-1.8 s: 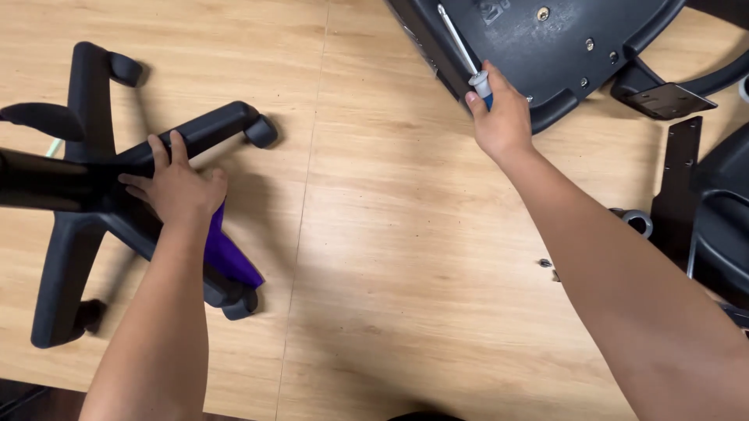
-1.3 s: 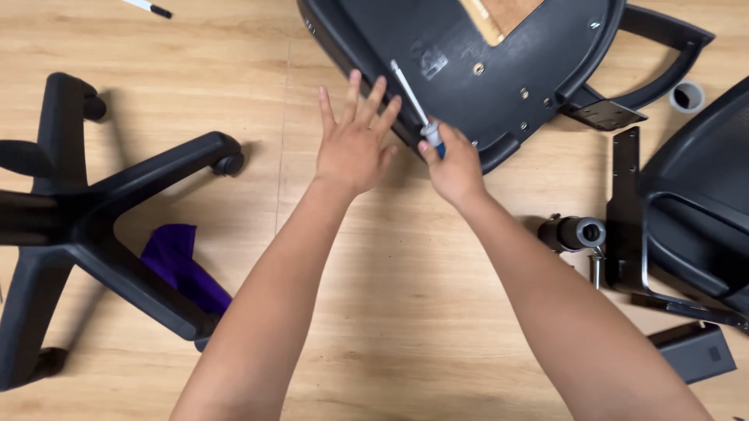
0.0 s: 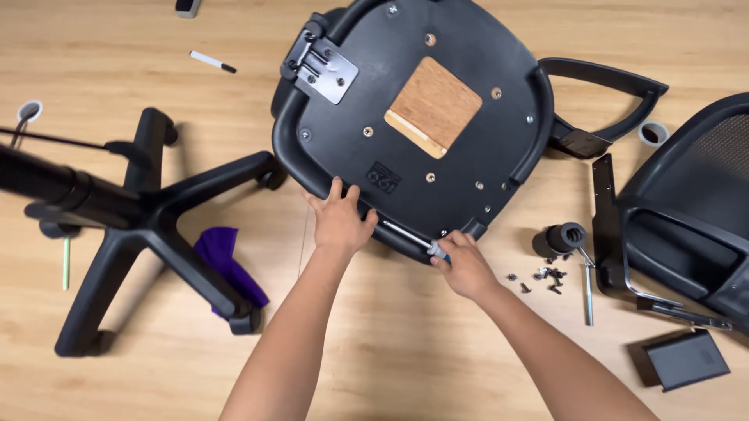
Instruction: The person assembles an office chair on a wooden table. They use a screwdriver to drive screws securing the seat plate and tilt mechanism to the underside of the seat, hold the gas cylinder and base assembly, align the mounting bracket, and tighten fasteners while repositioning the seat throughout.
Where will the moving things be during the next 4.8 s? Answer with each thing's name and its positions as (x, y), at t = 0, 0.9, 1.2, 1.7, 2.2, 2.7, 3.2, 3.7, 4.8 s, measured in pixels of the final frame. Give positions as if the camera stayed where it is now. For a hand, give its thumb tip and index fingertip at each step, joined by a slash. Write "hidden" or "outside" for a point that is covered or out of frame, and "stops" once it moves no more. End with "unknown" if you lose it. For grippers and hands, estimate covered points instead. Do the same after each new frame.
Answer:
blue-handled screwdriver: (431, 247) (451, 232) (458, 238) (441, 213) (438, 194) (390, 165) (375, 154) (359, 143) (346, 145)
black chair seat with wooden patch: (413, 120) (387, 271) (382, 300) (401, 311) (412, 313) (378, 311) (365, 308) stops
left hand: (373, 213)/(354, 193) (312, 296)/(314, 259) (293, 310)/(313, 263) (308, 323)/(315, 259) (352, 271)/(356, 226) (343, 220)/(346, 183) (377, 208)/(365, 165) (374, 171)/(377, 162) (354, 174)/(372, 168)
right hand: (432, 259)/(435, 245) (444, 251)/(449, 245) (451, 257)/(462, 242) (451, 226)/(473, 208) (433, 196)/(456, 171) (390, 155)/(402, 126) (375, 148)/(386, 115) (345, 154)/(355, 112) (314, 150)/(376, 122)

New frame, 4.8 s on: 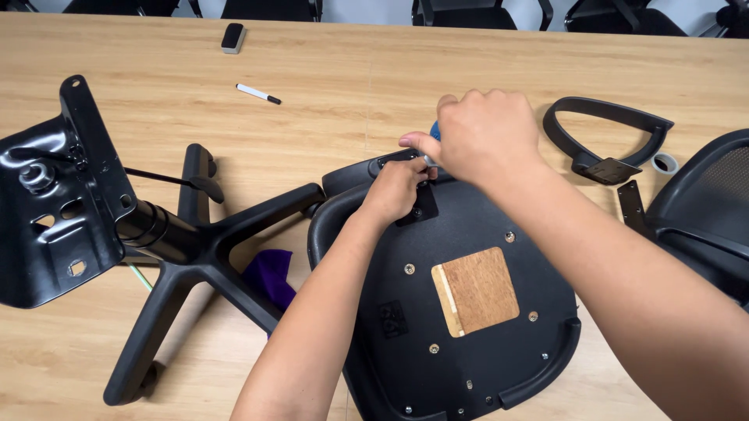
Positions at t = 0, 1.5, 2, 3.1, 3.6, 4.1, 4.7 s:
blue-handled screwdriver: (434, 140) (440, 156) (434, 147) (439, 142) (439, 136) (434, 133) (440, 134)
left hand: (414, 177)/(431, 172) (430, 175)/(436, 169) (431, 172)/(426, 166) (439, 165)/(436, 158) (432, 164)/(431, 161) (436, 168)/(430, 158) (427, 182)/(418, 176)
right hand: (405, 144)/(462, 120) (453, 169)/(446, 142) (414, 143)/(452, 120) (441, 151)/(426, 121) (423, 155)/(422, 116) (407, 152)/(424, 115) (433, 137)/(439, 111)

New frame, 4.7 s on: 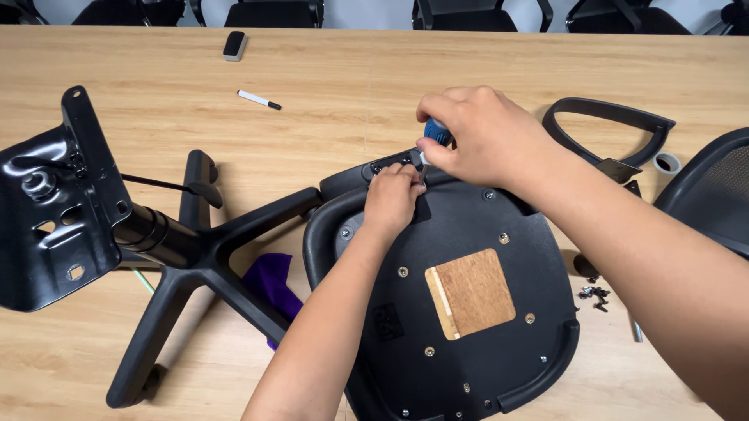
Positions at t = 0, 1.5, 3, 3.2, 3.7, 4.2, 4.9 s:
blue-handled screwdriver: (429, 143) (396, 158) stops
left hand: (423, 188)/(414, 182) (395, 178)/(399, 177) (394, 179)/(400, 177) (398, 178)/(402, 173) (397, 177)/(402, 176) (401, 182)/(406, 177) (412, 212)/(381, 177)
right hand: (422, 145)/(428, 121) (369, 159)/(411, 132) (369, 160)/(413, 133) (381, 149)/(410, 130) (379, 158)/(402, 156) (386, 180)/(406, 159) (392, 159)/(423, 155)

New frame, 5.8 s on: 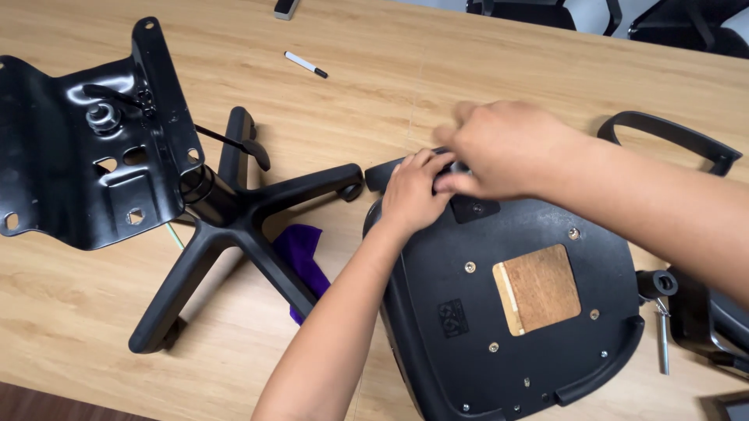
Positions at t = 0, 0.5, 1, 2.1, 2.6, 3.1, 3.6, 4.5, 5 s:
blue-handled screwdriver: (456, 170) (484, 168) (486, 161) (466, 167) (477, 165) (475, 157) (479, 152) (481, 155) (480, 164)
left hand: (453, 188)/(454, 156) (453, 193)/(461, 179) (468, 215)/(456, 160) (459, 193)/(455, 186) (463, 179)/(462, 169) (473, 177)/(456, 174) (474, 171)/(462, 165) (489, 178)/(464, 173) (488, 185)/(463, 177)
right hand: (442, 187)/(451, 146) (481, 163)/(507, 151) (497, 172)/(492, 154) (476, 188)/(443, 162) (468, 193)/(451, 146) (457, 176)/(466, 126) (469, 170)/(466, 132) (462, 155)/(480, 130) (462, 151)/(494, 136)

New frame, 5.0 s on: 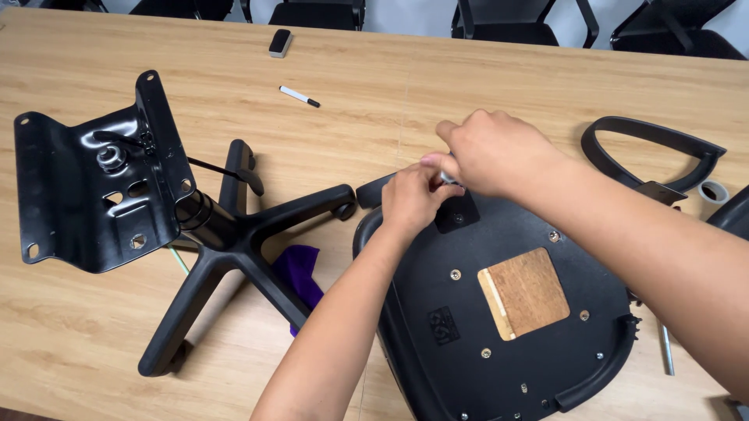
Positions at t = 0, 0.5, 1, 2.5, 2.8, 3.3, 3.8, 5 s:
blue-handled screwdriver: (447, 173) (453, 164) (477, 158) (481, 189) (467, 189) (473, 185) (467, 201) (477, 195)
left hand: (461, 192)/(438, 186) (441, 204)/(431, 193) (440, 204)/(437, 190) (469, 210)/(469, 205) (467, 214)/(472, 203) (469, 237)/(454, 195) (463, 216)/(460, 208) (472, 210)/(471, 210)
right hand: (429, 162)/(459, 146) (440, 176)/(444, 128) (477, 157)/(475, 135) (465, 179)/(503, 168) (463, 198)/(482, 182) (465, 194)/(483, 180) (464, 227)/(458, 188) (471, 198)/(505, 180)

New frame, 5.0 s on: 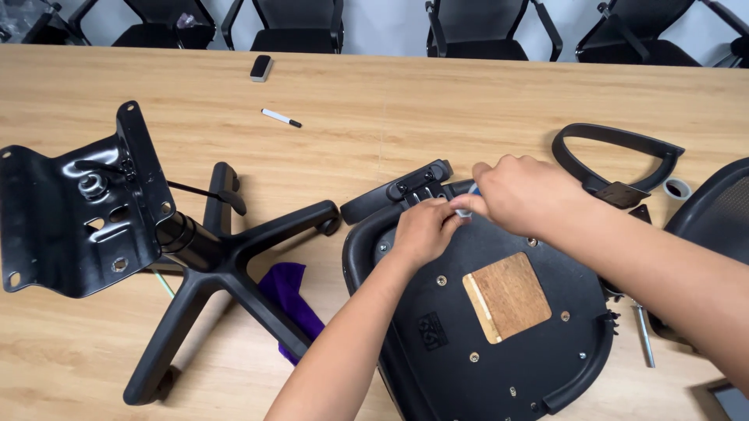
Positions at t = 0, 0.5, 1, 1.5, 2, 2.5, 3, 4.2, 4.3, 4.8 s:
blue-handled screwdriver: (468, 202) (470, 198) (470, 201) (477, 208) (485, 207) (471, 210) (471, 210) (466, 212) (464, 220) (472, 208)
left hand: (464, 217)/(463, 217) (463, 220)/(462, 217) (466, 216)/(462, 207) (465, 222)/(465, 217) (421, 231)/(381, 211) (413, 227)/(380, 221) (411, 226)/(378, 221) (411, 230)/(380, 226) stops
right hand: (462, 205)/(495, 187) (458, 215)/(485, 179) (460, 224)/(477, 179) (467, 229)/(478, 186) (481, 213)/(496, 195) (483, 237)/(459, 212) (476, 217)/(465, 204) (467, 226)/(466, 207) (480, 235)/(463, 226) (466, 226)/(475, 168)

